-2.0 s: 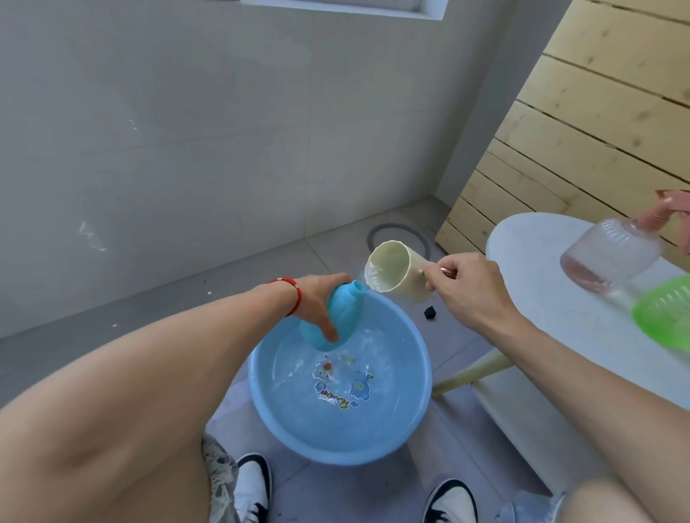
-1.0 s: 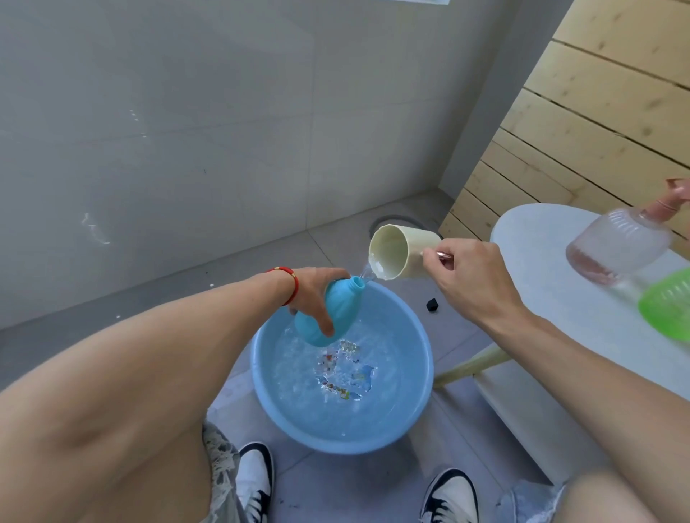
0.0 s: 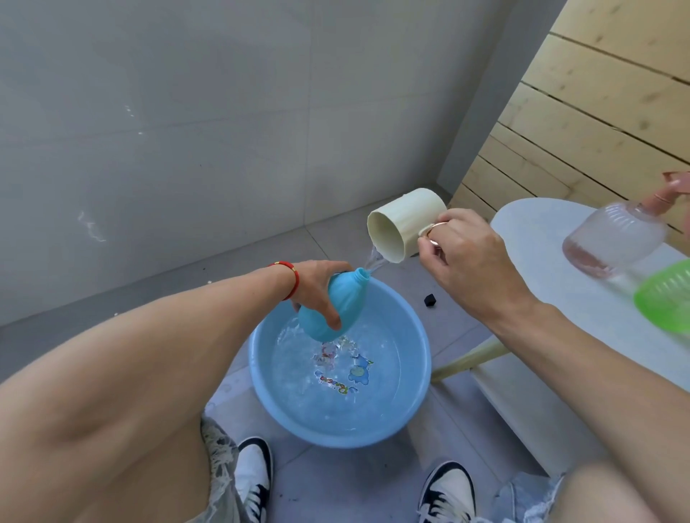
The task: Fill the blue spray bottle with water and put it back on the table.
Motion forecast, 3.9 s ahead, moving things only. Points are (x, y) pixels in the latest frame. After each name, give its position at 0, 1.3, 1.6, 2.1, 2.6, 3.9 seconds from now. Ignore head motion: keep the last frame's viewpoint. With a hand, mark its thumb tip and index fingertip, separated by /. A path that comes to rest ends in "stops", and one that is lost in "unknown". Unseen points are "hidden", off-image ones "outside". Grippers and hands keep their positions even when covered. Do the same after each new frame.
blue spray bottle body: (336, 305) (316, 300) (316, 297) (303, 291) (320, 288) (322, 304)
cream mug with metal ring handle: (405, 224) (367, 348) (327, 352) (350, 311) (390, 256) (391, 243)
left hand: (339, 329)/(353, 286) (323, 322)/(328, 285) (323, 321)/(329, 283) (310, 316)/(316, 277) (327, 317)/(333, 274) (326, 329)/(337, 291)
right hand: (430, 232)/(441, 252) (371, 375)/(362, 370) (337, 372)/(340, 388) (376, 317)/(371, 332) (427, 250)/(422, 274) (421, 236)/(438, 262)

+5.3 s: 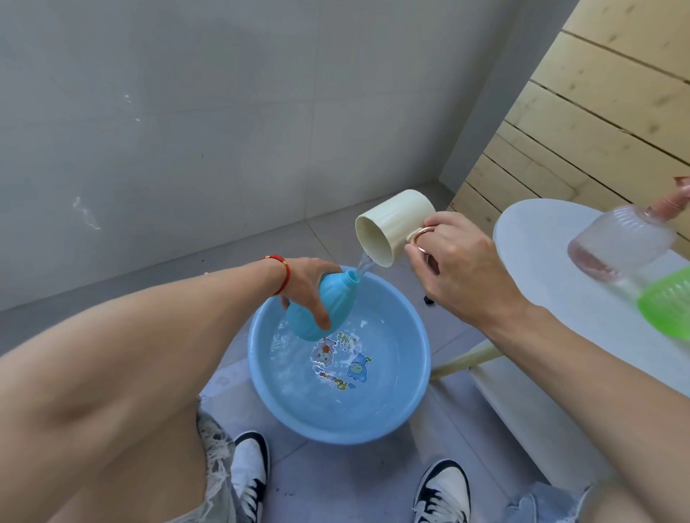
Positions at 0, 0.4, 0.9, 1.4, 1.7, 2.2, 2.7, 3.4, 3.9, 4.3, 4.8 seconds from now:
blue spray bottle body: (327, 304) (326, 305) (326, 297) (319, 297) (310, 294) (301, 289) (319, 296) (323, 303) (323, 305) stops
cream mug with metal ring handle: (395, 226) (383, 229) (377, 338) (358, 347) (325, 347) (377, 278) (383, 257) (391, 256) (395, 251) (397, 249) (396, 245)
left hand: (327, 330)/(342, 291) (329, 329)/(344, 291) (331, 323)/(339, 288) (329, 319)/(335, 284) (321, 318)/(325, 285) (312, 316)/(317, 280) (326, 324)/(332, 287) (330, 332)/(339, 291) (326, 332)/(337, 294) stops
right hand: (417, 236)/(430, 253) (407, 246)/(420, 259) (391, 335)/(398, 340) (359, 375)/(354, 375) (341, 354)/(336, 368) (405, 277)/(402, 293) (416, 256)/(417, 277) (424, 255)/(444, 277) (422, 251)/(456, 271) (422, 251)/(455, 273) (418, 250)/(441, 273)

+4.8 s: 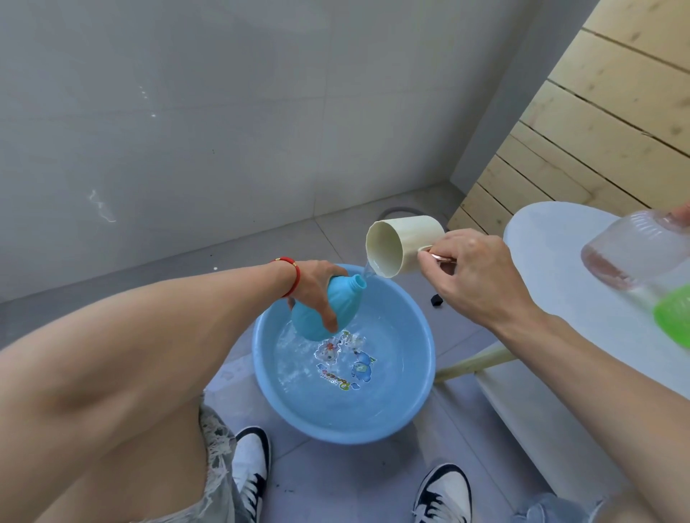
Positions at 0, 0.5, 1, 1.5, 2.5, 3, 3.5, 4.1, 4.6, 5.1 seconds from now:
blue spray bottle body: (331, 306) (331, 307) (336, 305) (335, 302) (344, 289) (387, 292) (403, 298) (419, 304) (414, 303) (382, 285)
cream mug with metal ring handle: (403, 245) (401, 242) (394, 236) (405, 242) (439, 296) (606, 274) stops
gray and blue spray head: hidden hidden hidden hidden outside outside outside outside (593, 265) (434, 244)
left hand: (334, 333)/(345, 296) (335, 333)/(345, 297) (340, 330)/(354, 291) (339, 327)/(350, 291) (356, 319)/(363, 283) (403, 323)/(406, 279) (414, 329)/(421, 286) (432, 336)/(438, 290) (423, 336)/(432, 287) (396, 311)/(398, 264)
right hand: (425, 250)/(448, 275) (424, 250)/(442, 275) (417, 251)/(434, 267) (430, 247)/(453, 275) (474, 292)/(464, 316) (647, 289)/(611, 313) outside outside (539, 271)/(578, 228) (428, 256)/(420, 244)

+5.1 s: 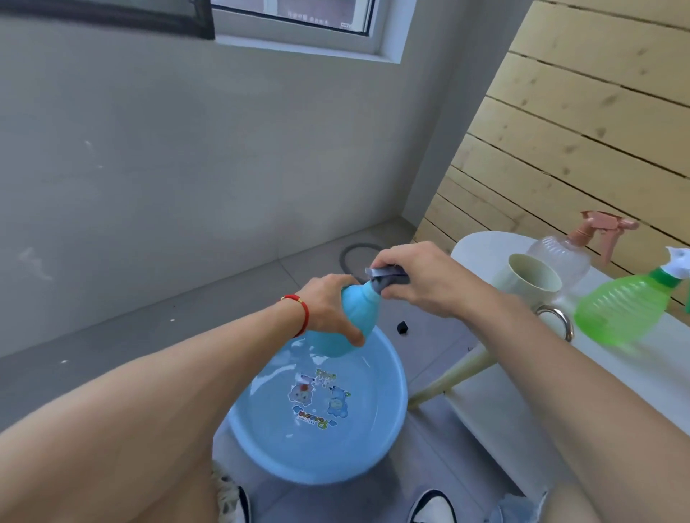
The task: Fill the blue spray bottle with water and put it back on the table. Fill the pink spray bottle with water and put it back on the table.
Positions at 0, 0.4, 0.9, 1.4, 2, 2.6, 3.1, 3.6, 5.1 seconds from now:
blue spray bottle body: (348, 318) (335, 311) (348, 299) (350, 293) (379, 286) (661, 348) outside outside (687, 357)
gray and blue spray head: (388, 277) (358, 263) (379, 254) (385, 274) (418, 228) outside outside outside outside
pink spray bottle body: outside outside outside outside outside outside outside outside (409, 317)
black spray head: outside outside outside outside outside outside outside outside (505, 304)
left hand: (364, 340)/(361, 298) (352, 328)/(345, 292) (365, 318)/(359, 276) (365, 321)/(359, 274) (416, 307)/(397, 260) outside outside outside (431, 360)/(448, 300)
right hand: (385, 288)/(377, 278) (373, 250)/(375, 276) (368, 244)/(384, 239) (378, 243)/(402, 272) (503, 236)/(480, 267) outside outside outside (514, 315)/(504, 304)

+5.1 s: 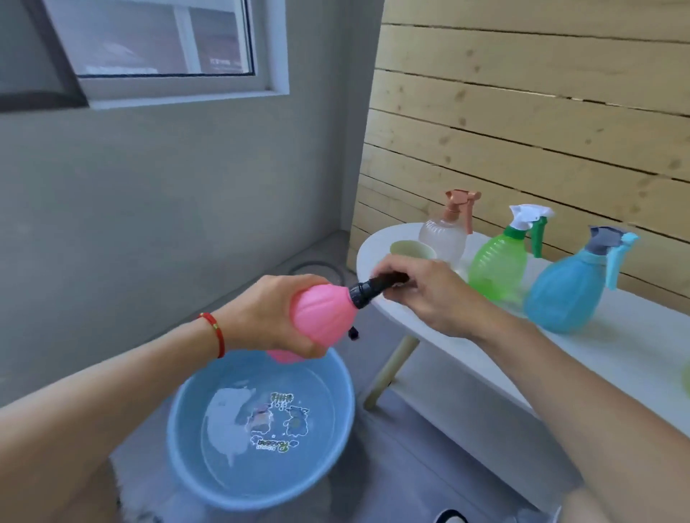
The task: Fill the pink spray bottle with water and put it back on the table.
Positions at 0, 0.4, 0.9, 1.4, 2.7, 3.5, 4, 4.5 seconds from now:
cream mug with metal ring handle: (412, 253) (412, 253) (412, 253) (412, 253) (284, 367) (274, 401) (246, 394) (279, 308)
pink spray bottle body: (314, 319) (269, 330) (286, 336) (336, 339) (212, 370) (219, 390) (194, 383) (229, 361)
black spray head: (377, 287) (315, 299) (335, 304) (537, 338) (488, 330) stops
left hand: (320, 352)/(332, 295) (272, 356)/(279, 305) (286, 361)/(292, 310) (337, 372)/(346, 315) (225, 378)/(210, 343) (231, 387)/(219, 360) (205, 391)/(196, 355) (230, 377)/(231, 336)
right hand: (384, 295)/(374, 287) (328, 261)/(314, 252) (344, 302)/(325, 292) (540, 325)/(524, 308) (304, 353)/(306, 357) (286, 423)/(285, 426) (271, 394)/(264, 415) (302, 293)/(306, 314)

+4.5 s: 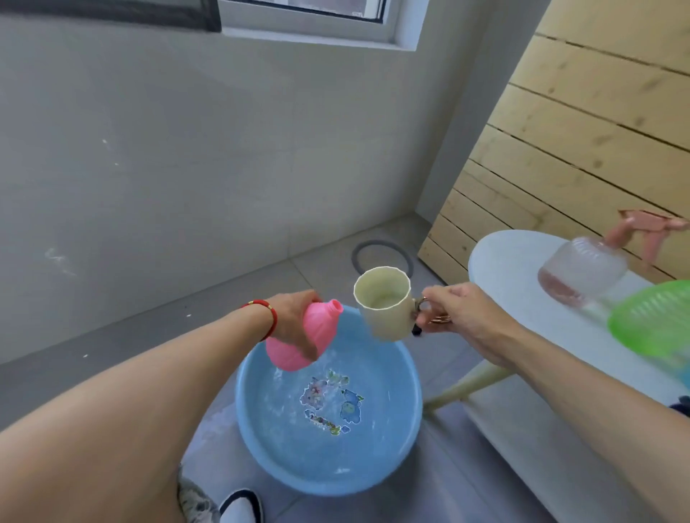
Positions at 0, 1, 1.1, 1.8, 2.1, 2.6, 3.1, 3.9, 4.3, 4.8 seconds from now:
cream mug with metal ring handle: (386, 302) (391, 293) (390, 292) (396, 286) (397, 283) (396, 271) (384, 268) (369, 377) (328, 391) (329, 377)
pink spray bottle body: (306, 335) (327, 343) (327, 344) (324, 349) (324, 352) (323, 353) (323, 353) (304, 343) (303, 341) (296, 325)
left hand: (318, 361)/(320, 314) (334, 367)/(345, 322) (334, 367)/(345, 322) (331, 372)/(341, 328) (332, 375)/(340, 333) (334, 376)/(340, 332) (334, 374)/(339, 334) (319, 358)/(320, 318) (318, 356)/(316, 321) (308, 341)/(312, 304)
right hand: (419, 293)/(422, 319) (419, 286)/(447, 308) (419, 287)/(448, 306) (418, 285)/(449, 301) (416, 282)/(445, 303) (411, 275)/(434, 296) (403, 274)/(421, 290) (377, 404)/(373, 398) (340, 419)/(334, 416) (357, 383)/(359, 395)

